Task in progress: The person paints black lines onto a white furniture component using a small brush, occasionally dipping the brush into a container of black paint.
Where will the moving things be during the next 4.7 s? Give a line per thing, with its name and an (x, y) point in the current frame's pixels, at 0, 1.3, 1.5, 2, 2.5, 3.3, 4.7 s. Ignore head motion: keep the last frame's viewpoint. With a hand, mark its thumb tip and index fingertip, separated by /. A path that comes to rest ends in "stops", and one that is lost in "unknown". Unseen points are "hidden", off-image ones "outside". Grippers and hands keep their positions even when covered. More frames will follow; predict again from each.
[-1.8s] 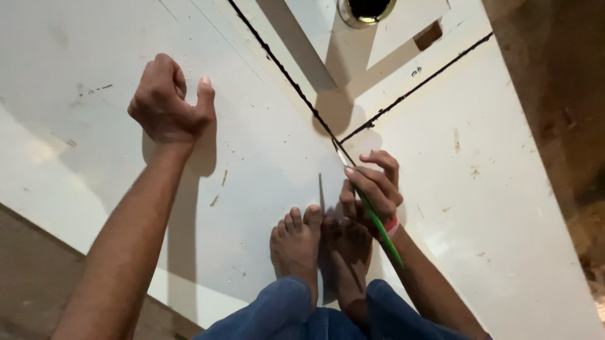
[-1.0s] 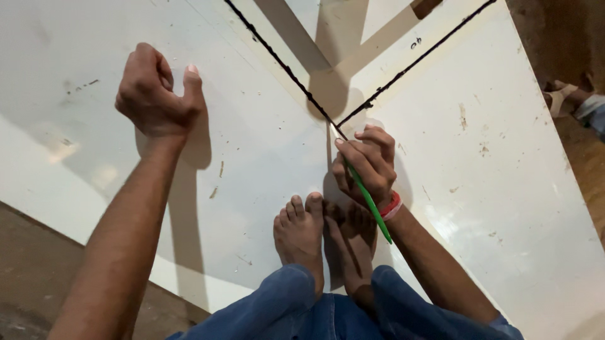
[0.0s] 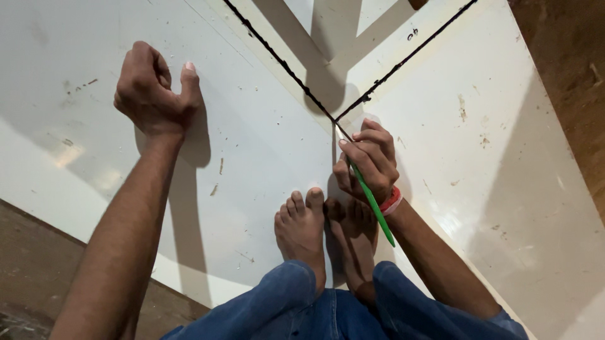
green-handled paintbrush: (365, 187) (397, 133) (400, 130) (402, 129) (405, 131) (396, 92) (417, 106)
left hand: (182, 72)/(160, 78) (172, 77)/(154, 88) (174, 82)/(156, 91) (194, 70)/(167, 96) (185, 66)/(159, 93) unknown
right hand: (345, 153)/(343, 143) (358, 114)/(348, 104) (356, 113)/(346, 105) (358, 111)/(349, 104) (359, 110)/(353, 103) (358, 83)/(352, 73) (369, 89)/(361, 74)

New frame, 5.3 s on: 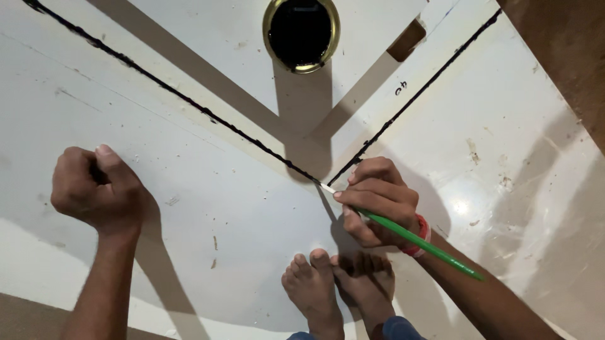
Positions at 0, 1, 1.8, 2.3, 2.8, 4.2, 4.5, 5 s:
green-handled paintbrush: (399, 230) (405, 246) (428, 138) (439, 99) (441, 77) (406, 227) (400, 230) (407, 226)
left hand: (100, 155)/(105, 183) (105, 135)/(106, 156) (98, 132)/(97, 161) (96, 140)/(96, 170) (95, 139)/(100, 161) (118, 124)/(115, 150) (116, 122)/(113, 152) (109, 130)/(108, 156)
right hand: (351, 207)/(343, 195) (354, 213)/(344, 201) (351, 98)/(345, 82) (368, 83)/(363, 75) (413, 60)/(401, 64) (361, 202)/(354, 193) (358, 203)/(353, 194) (362, 202)/(356, 191)

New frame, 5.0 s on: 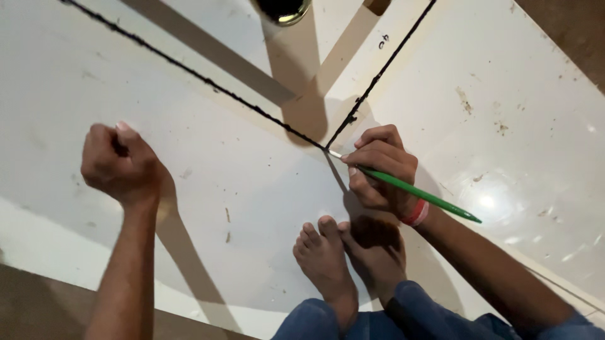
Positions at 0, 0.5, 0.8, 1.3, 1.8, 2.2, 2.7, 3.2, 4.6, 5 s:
green-handled paintbrush: (402, 185) (401, 177) (405, 173) (411, 171) (418, 178) (389, 195) (389, 194) (389, 188) (416, 175) (400, 190)
left hand: (120, 131)/(123, 154) (149, 158)/(156, 184) (153, 177)/(161, 200) (150, 181)/(158, 205) (143, 173)/(153, 197) (144, 135)/(146, 151) (138, 119)/(139, 137) (137, 122)/(141, 134) (133, 132)/(137, 138) (133, 123)/(138, 147)
right hand: (356, 168)/(348, 157) (357, 162)/(348, 152) (358, 156)/(348, 148) (360, 156)/(349, 145) (361, 159)/(353, 147) (355, 184)/(348, 170) (351, 169)/(347, 162) (359, 163)/(351, 158) (367, 156)/(361, 149) (364, 151)/(358, 155)

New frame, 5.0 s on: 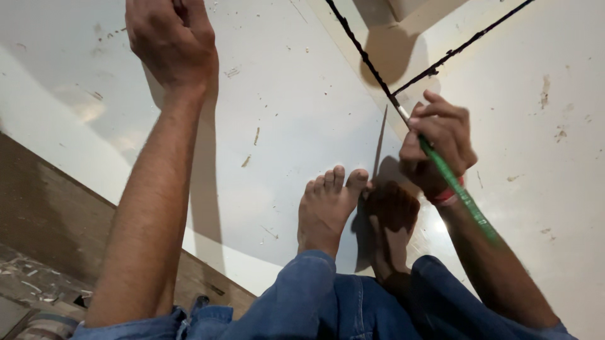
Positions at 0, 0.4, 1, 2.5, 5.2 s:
green-handled paintbrush: (444, 170) (428, 179) (430, 180) (545, 161) (448, 48)
small can of black paint: outside outside outside outside (339, 28)
small white rectangular board: (406, 7) (406, 7) (406, 7) (406, 7) outside
left hand: outside/(177, 22) outside/(173, 17) outside/(173, 8) outside/(173, 12) unknown
right hand: (421, 116)/(414, 117) (407, 132)/(405, 127) (406, 131)/(406, 127) (493, 120)/(493, 99) (394, 52)/(445, 3)

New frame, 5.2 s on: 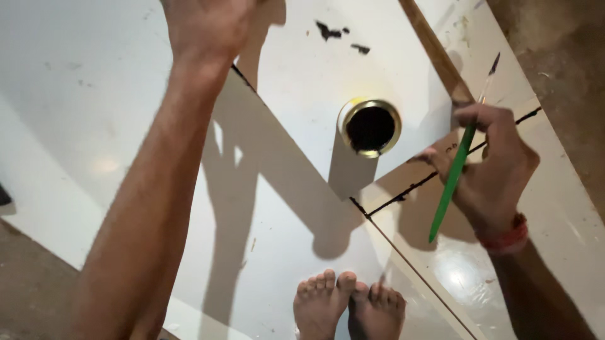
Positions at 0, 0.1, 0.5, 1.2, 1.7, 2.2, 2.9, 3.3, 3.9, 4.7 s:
green-handled paintbrush: (464, 149) (455, 171) (403, 283) (423, 297) outside outside outside outside outside (529, 334)
small can of black paint: (369, 127) (359, 149) (315, 272) (336, 269) (394, 266) stops
small white rectangular board: (338, 61) (328, 81) (279, 225) (311, 224) (348, 212) stops
right hand: (416, 147)/(459, 117) (410, 166)/(448, 137) (378, 272)/(397, 249) (403, 284)/(419, 260) outside outside outside outside (520, 317)/(496, 297) (489, 316)/(477, 301)

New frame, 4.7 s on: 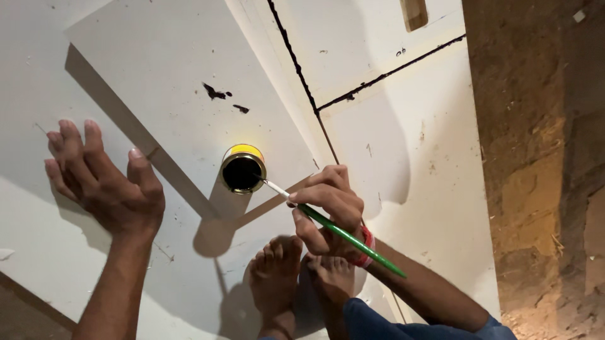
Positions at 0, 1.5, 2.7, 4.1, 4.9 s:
green-handled paintbrush: (331, 226) (314, 233) (298, 249) (363, 193) (354, 190)
left hand: (134, 152)/(92, 123) (111, 134)/(66, 97) (104, 129)/(58, 91) (129, 132)/(79, 99) (130, 129)/(80, 92)
right hand: (304, 213)/(296, 197) (283, 210)/(272, 200) (275, 213)/(261, 207) (348, 155)/(351, 146) (338, 152)/(343, 142)

